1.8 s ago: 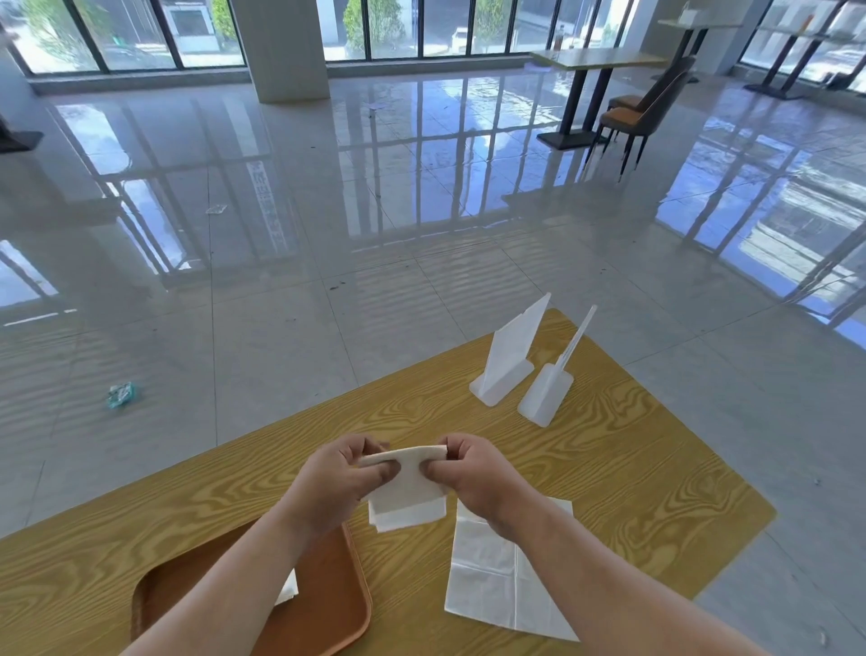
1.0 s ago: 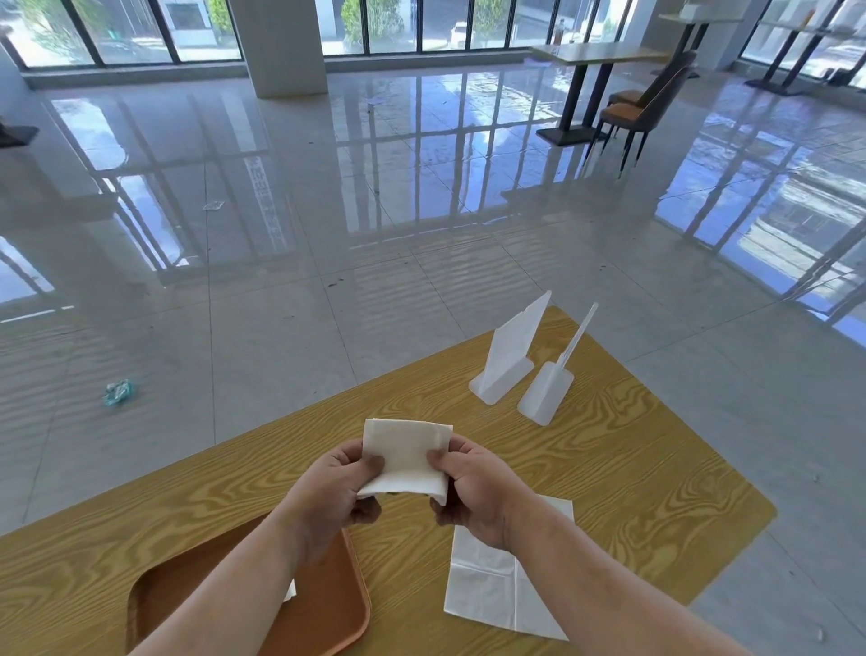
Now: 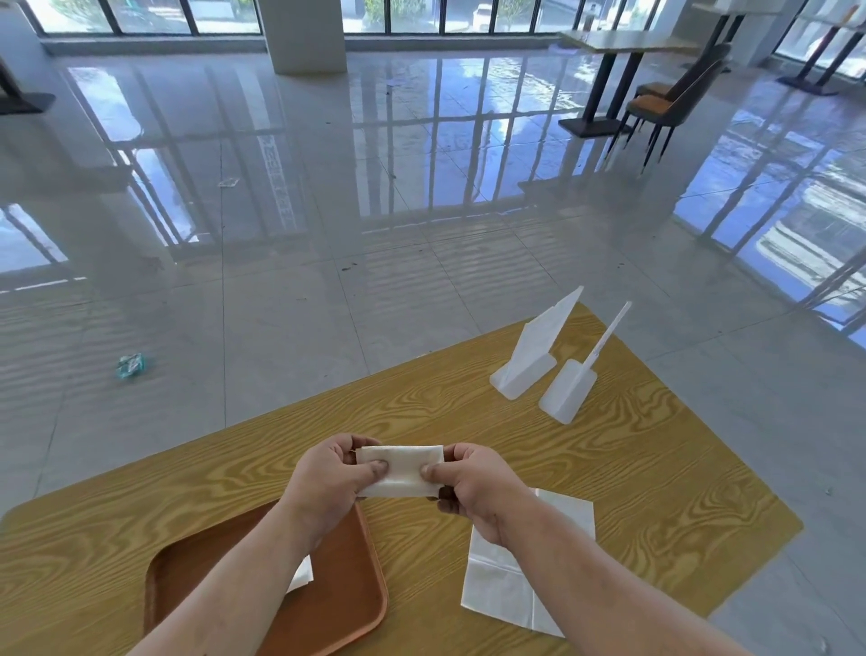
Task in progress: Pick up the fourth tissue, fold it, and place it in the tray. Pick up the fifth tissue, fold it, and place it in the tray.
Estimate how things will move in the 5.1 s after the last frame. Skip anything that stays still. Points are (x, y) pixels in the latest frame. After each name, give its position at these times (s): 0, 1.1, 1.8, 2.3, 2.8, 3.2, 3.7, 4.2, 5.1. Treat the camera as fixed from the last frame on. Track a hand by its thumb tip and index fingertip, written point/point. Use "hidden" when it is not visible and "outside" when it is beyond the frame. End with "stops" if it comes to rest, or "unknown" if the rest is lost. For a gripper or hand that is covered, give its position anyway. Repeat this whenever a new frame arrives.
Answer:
white paper tissue: (402, 471) (272, 534) (272, 563) (276, 571) (278, 571) (275, 571) (261, 566) stops
white paper tissue: (521, 568) (521, 568) (521, 568) (521, 568) (521, 568) (521, 568) (521, 568) (537, 554) (541, 542)
left hand: (387, 468)/(383, 452) (241, 537)/(235, 545) (239, 564)/(224, 585) (242, 572)/(222, 594) (246, 570)/(222, 596) (240, 572)/(217, 585) (376, 530)/(364, 512) (534, 558)/(532, 487) (550, 548)/(511, 485)
right hand: (419, 476)/(422, 469) (296, 528)/(295, 529) (295, 554)/(306, 566) (293, 557)/(313, 569) (298, 558)/(322, 565) (299, 555)/(313, 574) (430, 523)/(444, 527) (542, 568)/(562, 510) (557, 575)/(558, 539)

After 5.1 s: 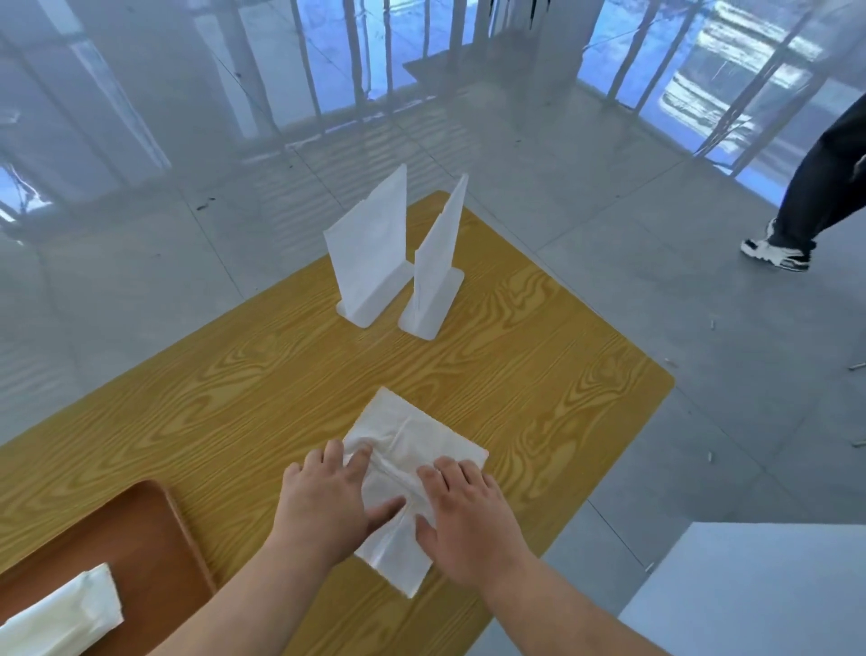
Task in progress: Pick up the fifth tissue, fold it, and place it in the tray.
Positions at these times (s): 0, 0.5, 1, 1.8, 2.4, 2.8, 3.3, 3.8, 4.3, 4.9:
white paper tissue: (402, 484) (381, 486) (384, 484) (381, 493) (364, 461) (328, 505) (284, 482) (268, 482) (261, 484) (274, 486)
left hand: (402, 494)/(364, 429) (355, 493)/(348, 461) (347, 481)/(345, 477) (336, 488)/(337, 476) (304, 458)/(316, 458) (276, 429)/(278, 434) (214, 455)/(230, 481) (232, 470)/(221, 432) (221, 466)/(227, 436) (249, 499)/(241, 451)
right hand: (416, 518)/(422, 474) (432, 475)/(421, 442) (436, 466)/(433, 471) (427, 467)/(428, 474) (406, 430)/(399, 427) (390, 511)/(372, 508) (289, 481)/(328, 407) (273, 481)/(297, 412) (272, 485)/(293, 406) (279, 494)/(279, 440)

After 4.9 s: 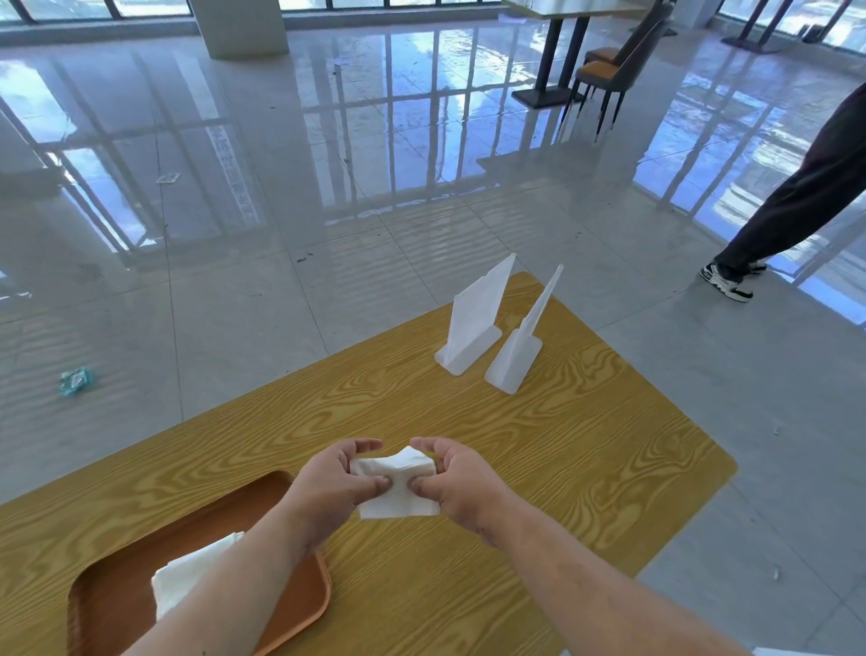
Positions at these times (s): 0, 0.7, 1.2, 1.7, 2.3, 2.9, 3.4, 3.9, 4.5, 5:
white paper tissue: (398, 486) (406, 492) (408, 462) (407, 451) (406, 476) (357, 476) (282, 500) (205, 544) (191, 579) (191, 577)
left hand: (391, 486)/(384, 450) (400, 465)/(393, 460) (401, 450)/(402, 441) (385, 451)/(400, 446) (379, 434)/(398, 459) (343, 477)/(337, 470) (257, 492)/(256, 493) (172, 550)/(170, 561) (159, 584)/(141, 616) (162, 585)/(136, 574)
right hand: (412, 487)/(409, 447) (419, 455)/(417, 452) (424, 443)/(420, 444) (433, 453)/(417, 443) (426, 463)/(418, 452) (384, 466)/(382, 459) (317, 487)/(313, 487) (251, 528)/(253, 530) (231, 561)/(240, 565) (219, 557)/(246, 537)

